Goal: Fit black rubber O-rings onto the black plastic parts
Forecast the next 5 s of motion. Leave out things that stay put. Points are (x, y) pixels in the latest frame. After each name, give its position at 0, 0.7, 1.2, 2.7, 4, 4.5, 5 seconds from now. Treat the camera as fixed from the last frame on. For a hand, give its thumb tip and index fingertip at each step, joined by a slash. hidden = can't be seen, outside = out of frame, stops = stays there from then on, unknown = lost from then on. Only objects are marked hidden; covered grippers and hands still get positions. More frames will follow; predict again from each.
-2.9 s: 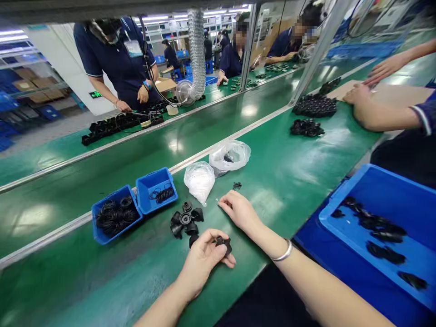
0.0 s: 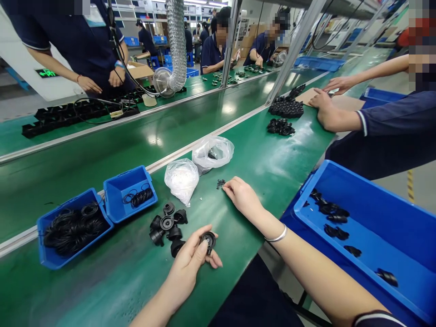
black round plastic part: (208, 241) (213, 239) (216, 238) (248, 183) (270, 139) stops
black round plastic part: (177, 247) (177, 247) (177, 247) hidden (201, 249) (201, 249) (196, 247)
left hand: (207, 240)/(212, 227) (213, 247)/(213, 229) (211, 248)/(211, 228) (191, 253)/(195, 235) (204, 251)/(212, 237) (201, 245)/(208, 235) (212, 253)/(206, 235)
right hand: (226, 186)/(224, 190) (213, 238)/(210, 243) (219, 251)/(206, 239) (239, 193)/(242, 178) (206, 201)/(208, 205) (209, 203)/(210, 207) (210, 210)/(209, 215)

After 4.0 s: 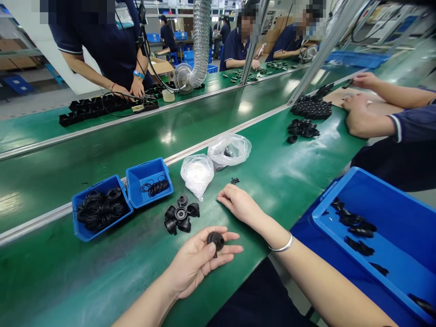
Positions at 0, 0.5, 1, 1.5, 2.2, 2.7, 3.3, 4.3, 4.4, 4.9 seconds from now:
black round plastic part: (215, 242) (216, 241) (207, 241) (208, 242) (214, 245) (214, 243) (210, 241) (206, 240) (207, 242) (213, 247)
left hand: (218, 244)/(226, 232) (215, 238)/(221, 230) (224, 247)/(218, 230) (212, 250)/(219, 228) (222, 251)/(223, 234) (223, 251)/(225, 233) (222, 249)/(223, 231) (217, 249)/(222, 230) (220, 250)/(222, 231) (221, 256)/(220, 222)
right hand: (219, 198)/(221, 201) (222, 199)/(223, 204) (224, 206)/(223, 211) (219, 244)/(213, 242) (223, 224)/(221, 227) (233, 188)/(233, 192) (224, 234)/(222, 238) (228, 255)/(214, 240) (231, 254)/(216, 236) (231, 250)/(217, 232)

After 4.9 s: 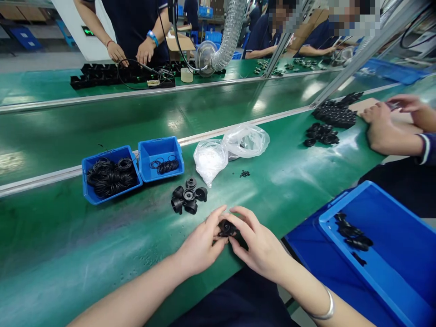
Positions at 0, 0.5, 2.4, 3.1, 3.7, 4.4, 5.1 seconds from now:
black round plastic part: (228, 229) (285, 167) (315, 145) stops
black round plastic part: (191, 207) hidden (213, 220) (213, 220) (214, 220) (218, 224) (220, 221)
pinch of small white plastic pieces: hidden hidden hidden (221, 159) (224, 189) stops
left hand: (225, 241)/(229, 209) (197, 216)/(197, 206) (213, 205)/(223, 213) (215, 206)/(223, 213) (214, 205)/(225, 214) (219, 213)/(228, 218) (231, 229)/(229, 213)
right hand: (236, 237)/(226, 217) (281, 184)/(292, 166) (199, 155)/(200, 150) (219, 164)/(220, 168) (227, 193)/(222, 184) (239, 200)/(237, 200) (241, 202)/(238, 204)

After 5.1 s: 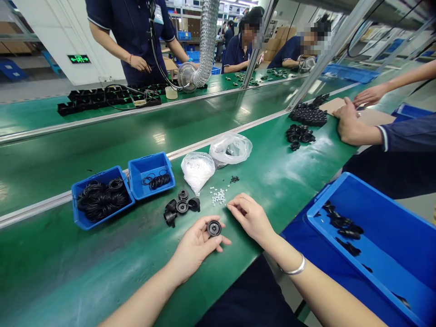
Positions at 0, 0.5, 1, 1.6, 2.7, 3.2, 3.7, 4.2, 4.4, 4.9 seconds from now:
right hand: (232, 207)/(230, 210) (224, 236)/(219, 234) (221, 238)/(216, 237) (225, 179)/(224, 182) (222, 230)/(215, 228) (226, 239)/(213, 223) (227, 242)/(213, 224) stops

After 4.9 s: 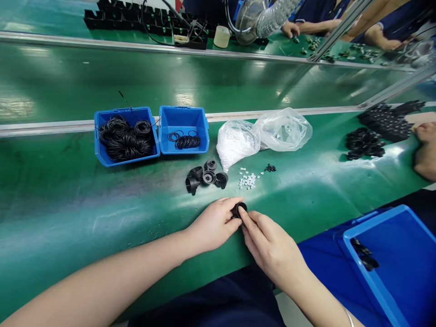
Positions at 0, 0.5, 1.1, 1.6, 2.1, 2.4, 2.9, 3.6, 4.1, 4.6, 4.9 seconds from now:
black round plastic part: (239, 210) (241, 210) (282, 197) (311, 188) hidden hidden hidden hidden hidden hidden hidden
black round plastic part: (221, 180) (221, 180) (221, 180) (221, 180) (221, 180) (225, 182) (241, 207) (237, 205) (241, 211) stops
left hand: (239, 220)/(247, 200) (251, 222)/(253, 204) (256, 232)/(257, 216) (237, 204)/(247, 187) (226, 188)/(234, 178) (229, 186)/(232, 176) (252, 206)/(255, 203) (242, 202)/(248, 204) (255, 226)/(259, 205) (244, 225)/(255, 201) (242, 224)/(255, 204)
right hand: (248, 231)/(240, 208) (267, 224)/(263, 202) (247, 245)/(245, 224) (307, 194)/(312, 183) (275, 175)/(272, 177) (267, 172)/(266, 175) (268, 173)/(264, 175) (281, 182)/(273, 186) (262, 222)/(255, 222) (253, 226)/(246, 226) (255, 227)/(243, 220)

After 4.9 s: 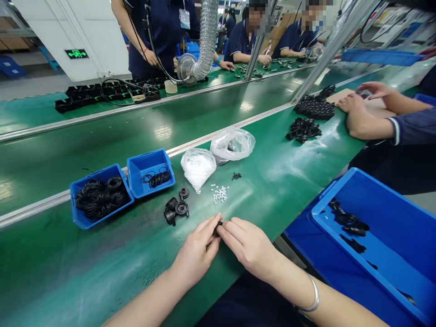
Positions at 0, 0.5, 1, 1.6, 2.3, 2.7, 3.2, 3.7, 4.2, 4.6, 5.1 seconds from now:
black round plastic part: (219, 228) (223, 225) (217, 226) (212, 226) (208, 228) (208, 226) (206, 226) (205, 227) (205, 227) (207, 228) (235, 242)
left hand: (218, 238)/(224, 216) (220, 229)/(223, 212) (228, 235)/(224, 217) (222, 235)/(220, 216) (217, 236)/(219, 216) (216, 235)/(219, 216) (215, 236)/(219, 215) (215, 236)/(220, 215) (215, 238)/(220, 216) (220, 231)/(225, 217) (224, 235)/(223, 217)
right hand: (225, 237)/(217, 235) (238, 183)/(235, 183) (235, 180)/(233, 183) (224, 215)/(223, 218) (222, 233)/(213, 229) (227, 242)/(212, 225) (224, 244)/(210, 225) (223, 246)/(210, 225) (227, 246)/(212, 225) (232, 237)/(223, 216) (224, 248)/(217, 230)

